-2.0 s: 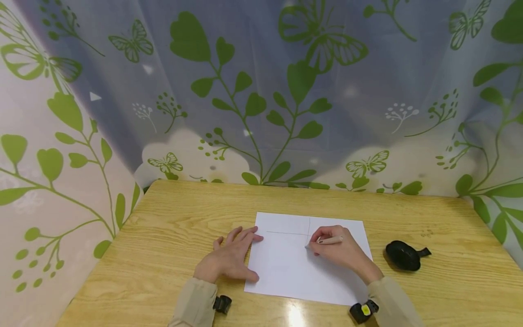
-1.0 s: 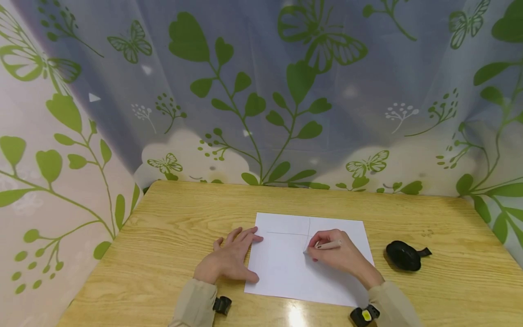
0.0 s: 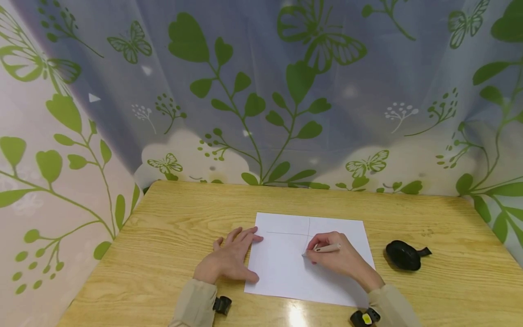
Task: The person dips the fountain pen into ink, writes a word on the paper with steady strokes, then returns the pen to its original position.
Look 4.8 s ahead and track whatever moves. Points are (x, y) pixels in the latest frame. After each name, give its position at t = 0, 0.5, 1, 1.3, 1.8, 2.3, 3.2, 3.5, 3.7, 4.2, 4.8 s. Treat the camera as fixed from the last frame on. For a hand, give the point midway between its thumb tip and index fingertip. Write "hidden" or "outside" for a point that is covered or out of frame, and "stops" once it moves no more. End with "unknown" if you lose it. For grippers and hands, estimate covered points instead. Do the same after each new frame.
pale pink fountain pen: (324, 249) (323, 251) (322, 253) (322, 254) (322, 256) (321, 257) (319, 262) (318, 265) (318, 266) (316, 268) (314, 270)
right hand: (305, 249) (304, 250) (303, 253) (302, 254) (302, 255) (302, 257) (299, 262) stops

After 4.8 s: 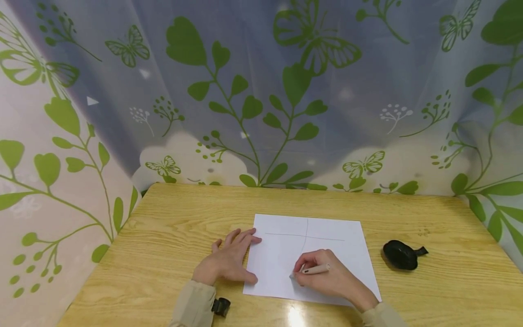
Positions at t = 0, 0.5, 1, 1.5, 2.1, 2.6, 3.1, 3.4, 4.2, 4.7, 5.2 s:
pale pink fountain pen: (312, 271) (309, 273) (321, 255) (331, 239) (328, 234) (326, 234) (326, 233) (325, 233) (327, 235) stops

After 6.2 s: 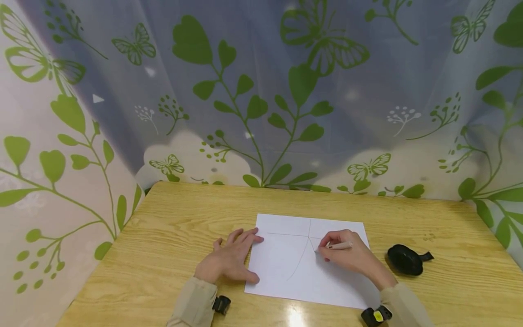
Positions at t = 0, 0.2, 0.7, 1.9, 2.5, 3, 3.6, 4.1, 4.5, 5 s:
pale pink fountain pen: (335, 247) (336, 248) (338, 253) (343, 257) (346, 259) (351, 262) (355, 264) (359, 254) (376, 249) (391, 258)
white sheet of paper: (311, 258) (311, 258) (311, 258) (311, 258) (311, 258) (311, 258) (311, 258) (311, 258) (307, 250) (305, 247)
right hand: (317, 246) (318, 247) (320, 251) (322, 256) (325, 259) (329, 263) (332, 266) (332, 251) (344, 240) (364, 247)

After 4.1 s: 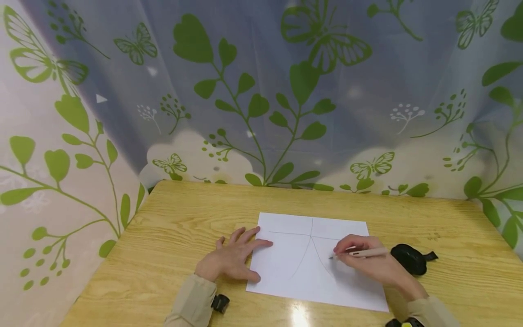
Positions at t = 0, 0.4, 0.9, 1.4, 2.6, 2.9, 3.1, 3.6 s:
pale pink fountain pen: (361, 253) (378, 249) (394, 258) (443, 261) (442, 258) (439, 269) (442, 273) (442, 279)
white sheet of paper: (312, 258) (309, 249) (307, 246) stops
left hand: (266, 254) (264, 250) (262, 246) (261, 244) stops
right hand: (334, 250) (346, 240) (366, 246) (407, 243) (429, 253) (427, 259) (428, 260) (423, 264)

